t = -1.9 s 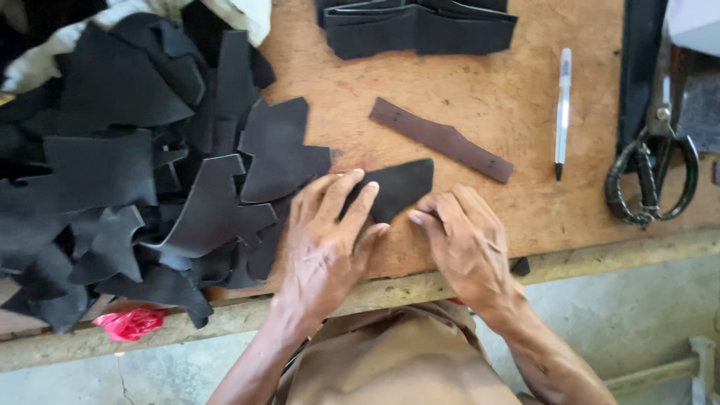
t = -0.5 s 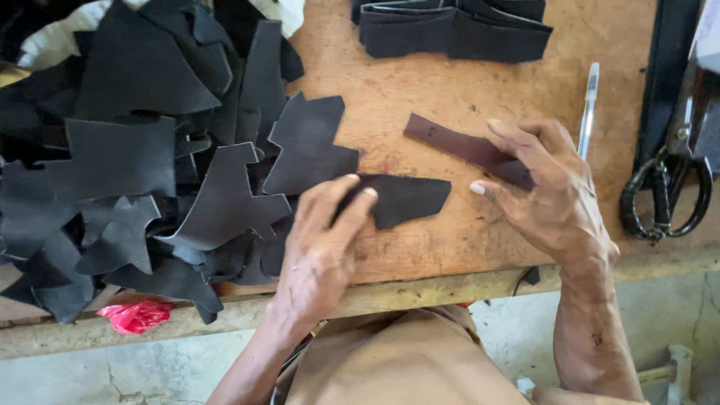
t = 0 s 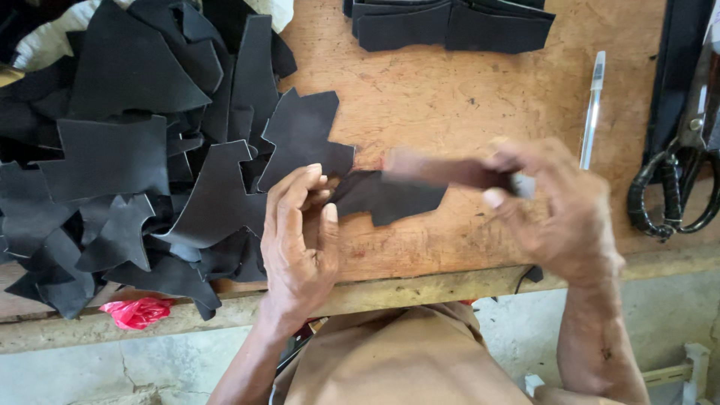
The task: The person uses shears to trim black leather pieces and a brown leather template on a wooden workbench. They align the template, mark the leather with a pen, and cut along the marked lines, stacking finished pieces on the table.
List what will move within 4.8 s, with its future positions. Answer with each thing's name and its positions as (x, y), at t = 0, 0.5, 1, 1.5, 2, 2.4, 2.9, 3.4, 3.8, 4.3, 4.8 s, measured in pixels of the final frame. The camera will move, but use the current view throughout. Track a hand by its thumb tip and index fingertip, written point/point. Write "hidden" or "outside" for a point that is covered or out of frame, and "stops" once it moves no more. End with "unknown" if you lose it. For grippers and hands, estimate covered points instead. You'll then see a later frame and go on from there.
brown leather template: (452, 171) (424, 188) (421, 187) (418, 194) (418, 191) (419, 188) (415, 187) (415, 185) (416, 184) (416, 186) (405, 184)
left hand: (326, 205)/(315, 168) (328, 202)/(317, 168) (361, 223)/(363, 212) (425, 297)/(446, 265) (417, 268)/(415, 220) (411, 271)/(415, 232) (413, 267)/(413, 230) (416, 267)/(414, 230) (418, 269)/(416, 230) (427, 262)/(408, 206) (435, 250)/(423, 196)
right hand: (482, 188)/(495, 148) (454, 211)/(457, 173) (450, 211)/(452, 173) (453, 218)/(451, 176) (455, 212)/(451, 177) (458, 204)/(451, 173) (455, 203)/(447, 173) (453, 200)/(445, 170) (455, 201)/(447, 169) (454, 204)/(445, 171) (334, 150)/(327, 90)

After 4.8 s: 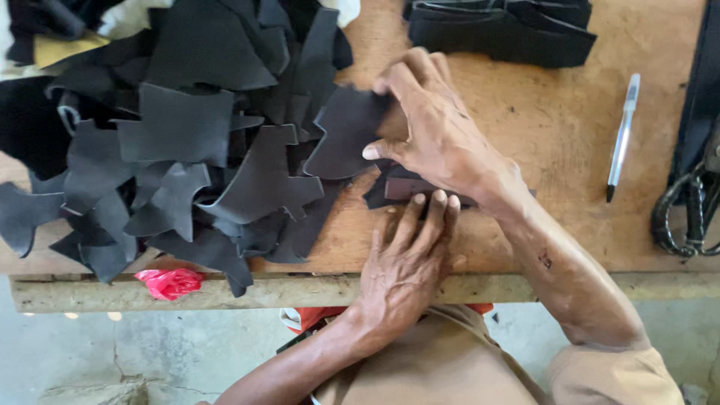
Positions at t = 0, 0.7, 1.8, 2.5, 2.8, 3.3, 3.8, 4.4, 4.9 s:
brown leather template: (433, 191) (464, 200) (493, 207) (471, 203) (481, 207) (466, 203) (464, 220) (449, 216) (453, 211)
broad notched black leather scrap: (347, 130) (431, 108) stops
long flared black leather scrap: (315, 65) (344, 81) (432, 58) (426, 104) stops
tapered black leather scrap: (279, 92) (279, 92) (279, 92) (279, 92) (358, 40) (520, 100) (568, 233) (536, 243) (500, 226)
left hand: (453, 257)/(450, 204) (465, 268)/(470, 213) (486, 274)/(486, 218) (476, 271)/(474, 216) (473, 272)/(474, 219) (452, 253)/(457, 210) (444, 238)/(451, 202) (438, 227)/(439, 199) (434, 228)/(444, 200)
right hand: (376, 148)/(383, 90) (342, 88)/(362, 40) (485, 13)/outside (326, 54)/(337, 4) outside (562, 87)/(569, 61) (596, 226)/(605, 207) (563, 238)/(566, 219) (536, 226)/(531, 209)

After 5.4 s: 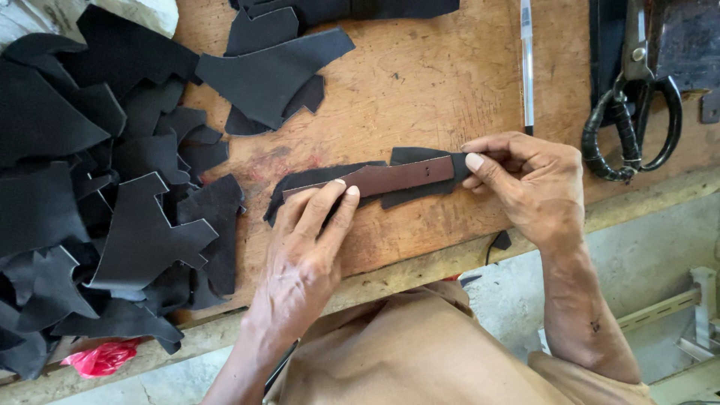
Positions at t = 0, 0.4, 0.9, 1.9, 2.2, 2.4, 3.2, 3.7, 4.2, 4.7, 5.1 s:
brown leather template: (369, 181) (368, 180) (371, 182) (374, 194) (368, 191) (362, 191) (368, 188) (372, 187) (370, 186) (384, 184) (385, 178)
left hand: (328, 239)/(352, 188) (354, 234)/(353, 189) (352, 240)/(362, 196) (340, 257)/(372, 208) (371, 245)/(376, 200) (369, 245)/(372, 199) (364, 240)/(368, 200) (361, 240)/(364, 195) (373, 243)/(371, 202) (364, 254)/(365, 212) (339, 255)/(340, 219)
right hand: (471, 158)/(469, 144) (471, 157)/(460, 144) (471, 160)/(465, 145) (419, 219)/(425, 162) (417, 228)/(423, 150) (466, 206)/(479, 128) (422, 212)/(431, 156) (422, 211)/(430, 155) (419, 212)/(432, 153) (434, 202)/(417, 179) (433, 197)/(422, 173)

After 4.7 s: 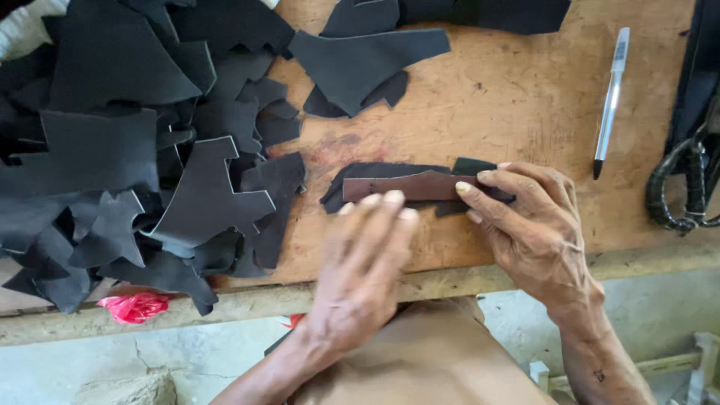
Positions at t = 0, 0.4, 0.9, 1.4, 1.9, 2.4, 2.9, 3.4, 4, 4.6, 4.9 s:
left hand: (392, 253)/(405, 211) (366, 249)/(377, 213) (427, 254)/(433, 202) (424, 250)/(428, 204) (428, 250)/(433, 202) (374, 241)/(401, 197) (386, 253)/(407, 203) (267, 225)/(246, 204) (402, 255)/(414, 211) (414, 243)/(423, 200) (410, 227)/(417, 179)
right hand: (472, 213)/(463, 186) (473, 208)/(469, 182) (497, 213)/(503, 174) (519, 186)/(531, 165) (518, 185)/(528, 162) (497, 182)/(523, 158) (503, 188)/(525, 173) (499, 185)/(523, 170) (496, 190)/(521, 176) (498, 192)/(525, 172) (501, 189)/(528, 170)

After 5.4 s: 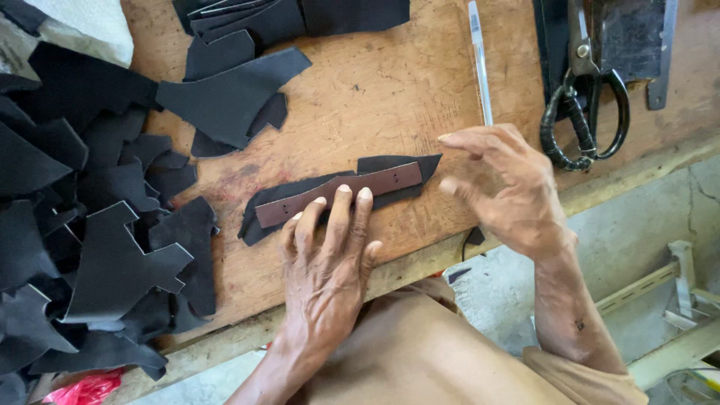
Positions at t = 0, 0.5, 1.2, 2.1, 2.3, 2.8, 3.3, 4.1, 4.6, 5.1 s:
brown leather template: (339, 191) (348, 197) (330, 190) (328, 190) (332, 192) (336, 191) (336, 188) (341, 183) (310, 189) (312, 190)
tapered black leather scrap: (395, 178) (397, 185) (364, 171) stops
clear ballpoint pen: (480, 68) (480, 68) (466, 59) (461, 176) (459, 174) (477, 160) (469, 185) (425, 175) (330, 177) (323, 190)
left hand: (374, 244)/(365, 195) (389, 247)/(384, 202) (399, 245)/(377, 189) (399, 245)/(374, 187) (400, 244)/(376, 187) (405, 245)/(379, 187) (406, 245)/(378, 185) (408, 239)/(376, 190) (404, 258)/(399, 211) (403, 259)/(405, 214)
right hand: (434, 184)/(442, 136) (407, 213)/(405, 163) (484, 110)/(492, 92) (399, 179)/(408, 167) (398, 178)/(402, 166) (409, 178)/(410, 166) (406, 183)/(406, 167) (338, 195)/(336, 190) (284, 209)/(287, 194) (281, 208)/(281, 201)

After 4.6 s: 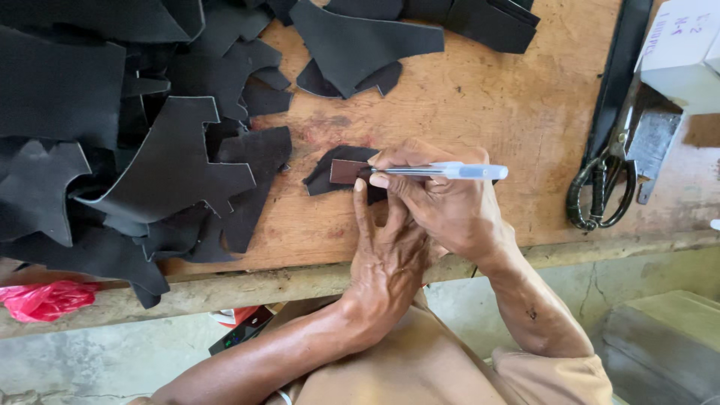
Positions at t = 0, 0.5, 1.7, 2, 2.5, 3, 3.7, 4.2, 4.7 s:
clear ballpoint pen: (436, 171) (431, 179) (414, 151) (407, 159) (407, 155) (408, 178) (418, 148) (413, 150) (428, 138)
left hand: (424, 265)/(434, 224) (424, 266)/(437, 228) (429, 265)/(449, 228) (429, 268)/(445, 227) (437, 255)/(453, 208) (437, 263)/(451, 219) (443, 260)/(454, 217) (438, 264)/(455, 222) (443, 263)/(444, 217)
right hand: (380, 180)/(384, 168) (382, 178)/(383, 172) (357, 183)/(359, 166) (356, 189)/(359, 170) (359, 178)/(360, 159) (351, 195)/(353, 180) (358, 176)/(362, 159) (353, 171)/(352, 155) (366, 168)/(365, 156)

